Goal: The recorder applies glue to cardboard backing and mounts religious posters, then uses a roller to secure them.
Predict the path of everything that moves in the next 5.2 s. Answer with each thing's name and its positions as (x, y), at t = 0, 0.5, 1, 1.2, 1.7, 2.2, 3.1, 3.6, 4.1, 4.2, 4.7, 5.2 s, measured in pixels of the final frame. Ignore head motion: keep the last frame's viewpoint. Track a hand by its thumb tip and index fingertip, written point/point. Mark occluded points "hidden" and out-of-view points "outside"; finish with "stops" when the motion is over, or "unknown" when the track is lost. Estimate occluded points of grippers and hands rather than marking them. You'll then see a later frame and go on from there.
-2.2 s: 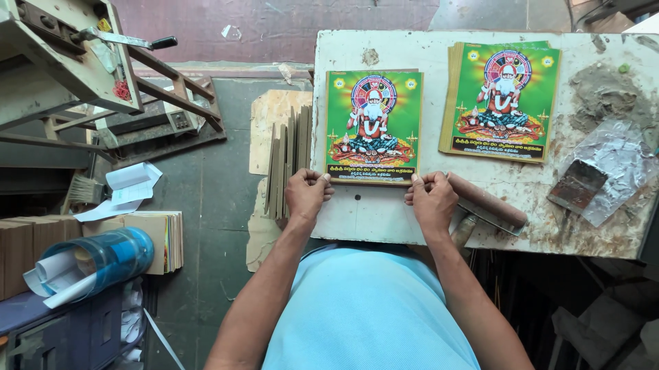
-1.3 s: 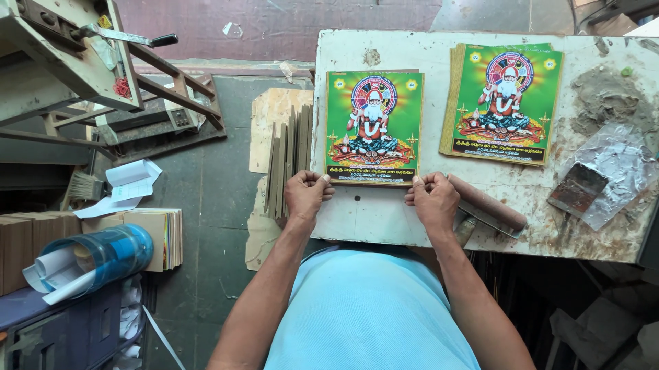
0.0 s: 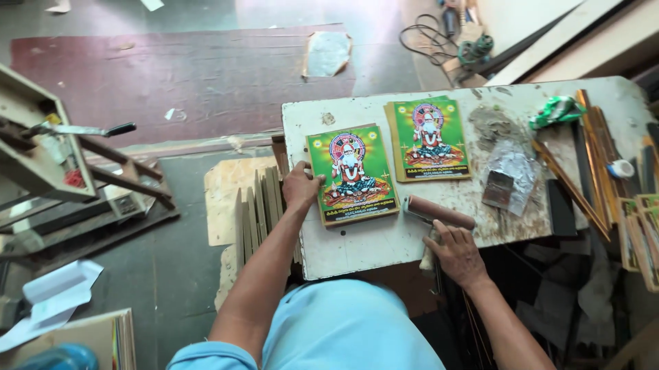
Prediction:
green religious poster on cardboard backing: (352, 175) (348, 173) (356, 157) (358, 160) (353, 176) (352, 156) (358, 163) (360, 170) (357, 162) (356, 163) (356, 164) (353, 167)
hand roller with wooden handle: (439, 216) (416, 225) (377, 154) (374, 113) (386, 210) (362, 160) (364, 203) (373, 224) (353, 192) (345, 172) (334, 141) (364, 107)
left hand: (323, 177)/(311, 168) (320, 180)/(306, 172) (327, 181)/(320, 172) (328, 181)/(320, 172) (324, 202)/(313, 193) (348, 213)/(314, 187) (359, 228)/(315, 198) (373, 248)/(345, 213) (379, 240)/(361, 208) (380, 239)/(363, 206) (376, 236)/(362, 204) (375, 234)/(364, 205)
right hand: (441, 246)/(426, 236) (442, 203)/(444, 205) (383, 130)/(387, 131) (376, 92)/(379, 97) (386, 184)/(388, 188) (360, 127)/(363, 128) (365, 175)/(367, 177) (392, 194)/(393, 190) (327, 169)/(334, 175) (323, 150)/(330, 158) (313, 119)/(319, 125) (366, 78)/(373, 90)

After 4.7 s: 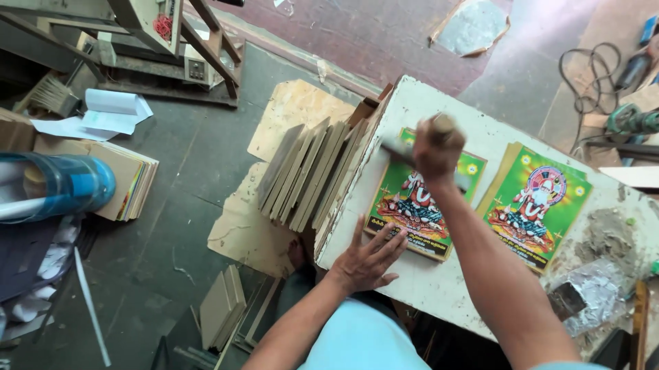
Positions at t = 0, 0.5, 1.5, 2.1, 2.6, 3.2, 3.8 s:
green religious poster on cardboard backing: (425, 195) (418, 197) (428, 206) (428, 206) (429, 200) (433, 218) (430, 262)
hand roller with wooden handle: (422, 162) (477, 144) (433, 277) (401, 255) (461, 294) (518, 317) (510, 320)
left hand: (396, 277)/(404, 240) (396, 275)/(406, 243) (376, 240)/(368, 214) (357, 228)/(356, 217) (370, 223)/(360, 215) (372, 222)/(368, 221) (374, 266)/(376, 257)
right hand: (416, 126)/(418, 136) (506, 116)/(503, 132) (447, 251)/(447, 259) (354, 256)/(358, 242) (439, 273)/(446, 275) (487, 353)/(481, 331) outside

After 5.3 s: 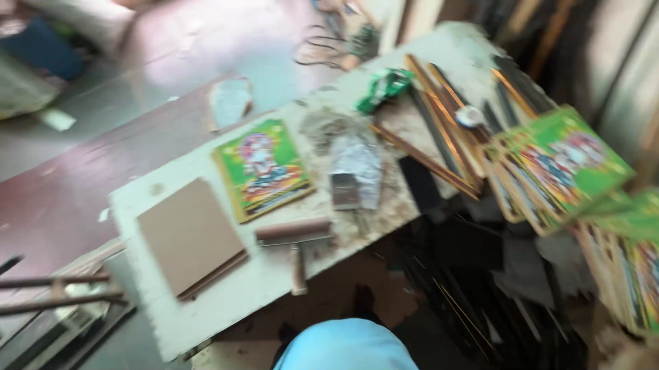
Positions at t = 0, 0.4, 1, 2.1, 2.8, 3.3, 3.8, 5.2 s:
green religious poster on cardboard backing: (571, 164) (555, 155) stops
flat metal glue scraper: (344, 191) (344, 191) (344, 191) (355, 177) (376, 169) (353, 171) (369, 173) (252, 239)
plain brown cardboard sheet: (191, 236) (191, 236) (191, 236) (191, 236) (191, 236) (191, 236) (191, 236) (210, 225)
right hand: (644, 307)/(611, 295) (462, 281)/(460, 276) (315, 183)/(324, 163) (375, 198)/(363, 180) (375, 167)/(371, 163) (366, 169)/(356, 168) (388, 179)/(376, 178) (276, 224)/(275, 223)

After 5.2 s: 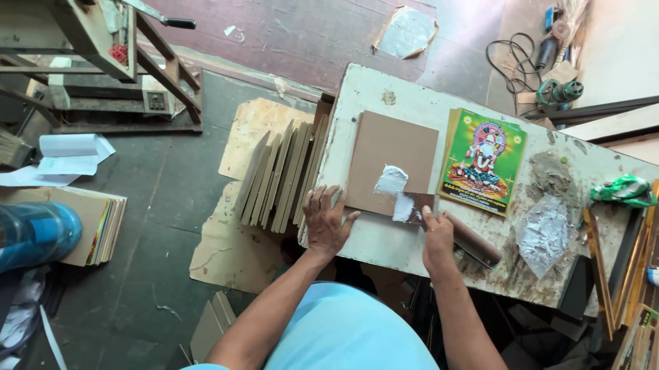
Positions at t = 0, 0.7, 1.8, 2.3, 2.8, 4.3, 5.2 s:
flat metal glue scraper: (414, 209) (417, 197) (370, 154) (344, 189) (343, 210) (381, 192) (390, 166)
plain brown cardboard sheet: (391, 165) (373, 180) (377, 187) (382, 180) (375, 178) (369, 169) (366, 172)
left hand: (360, 215)/(343, 190) (309, 195)/(341, 190) (322, 198)/(354, 191) (324, 203)/(355, 193) (329, 202)/(346, 187) (326, 196)/(355, 193) (327, 195)/(357, 194)
right hand: (426, 208)/(420, 205) (423, 198)/(419, 206) (372, 151)/(368, 143) (356, 192)/(357, 187) (368, 210)/(353, 202) (395, 204)/(383, 190) (401, 182)/(391, 167)

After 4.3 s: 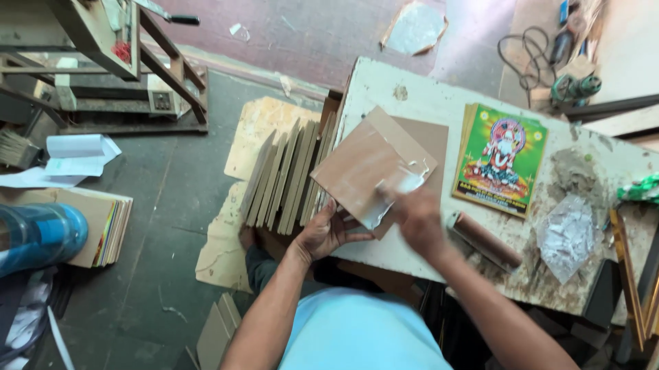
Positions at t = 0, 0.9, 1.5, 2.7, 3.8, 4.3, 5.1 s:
flat metal glue scraper: (387, 193) (396, 165) (404, 181) (388, 245) (345, 193) (331, 206) (357, 186)
plain brown cardboard sheet: (374, 168) (371, 171) (372, 169) (372, 200) (373, 187) (376, 185) (378, 178)
left hand: (329, 196)/(359, 193) (331, 196)/(362, 194) (330, 197)/(359, 194) (349, 209)/(376, 213) (305, 202)/(353, 197) (315, 206)/(352, 198) (321, 202)/(359, 199)
right hand: (402, 206)/(390, 191) (408, 182)/(398, 167) (416, 204)/(408, 198) (405, 240)/(389, 232) (352, 197)/(342, 183) (338, 211)/(324, 196) (367, 194)/(365, 175)

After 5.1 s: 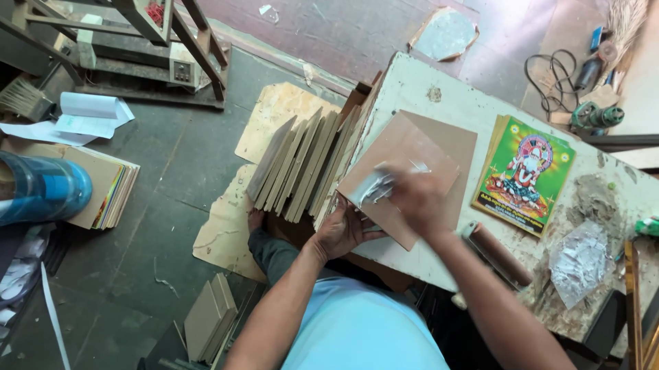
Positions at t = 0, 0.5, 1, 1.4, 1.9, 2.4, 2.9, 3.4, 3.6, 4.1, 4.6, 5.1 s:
flat metal glue scraper: (379, 185) (377, 207) (376, 240) (385, 244) (405, 232) (401, 228) (459, 186) (406, 139) (357, 210) (364, 202) (386, 201) (399, 192)
plain brown cardboard sheet: (399, 180) (392, 171) (391, 173) (389, 169) (396, 167) (388, 175) (395, 178) (403, 186) (401, 176) (395, 175) (395, 177) (392, 172)
left hand: (340, 196)/(377, 198) (338, 191)/(376, 197) (334, 202)/(358, 209) (341, 193)/(369, 195) (355, 195)/(372, 186) (343, 192)/(370, 191) (348, 197)/(376, 198) (335, 189)/(384, 196) (332, 188)/(379, 198) (330, 191)/(377, 195) (338, 192)/(377, 199) (340, 193)/(375, 198)
right hand: (388, 193)/(388, 174) (388, 217)/(377, 197) (396, 242)/(384, 228) (397, 246)/(388, 231) (418, 245)/(401, 227) (397, 242)/(394, 226) (461, 194)/(462, 176) (411, 139)/(411, 132) (378, 221)/(368, 210) (372, 211)/(365, 195) (403, 205)/(403, 197) (418, 199)/(414, 192)

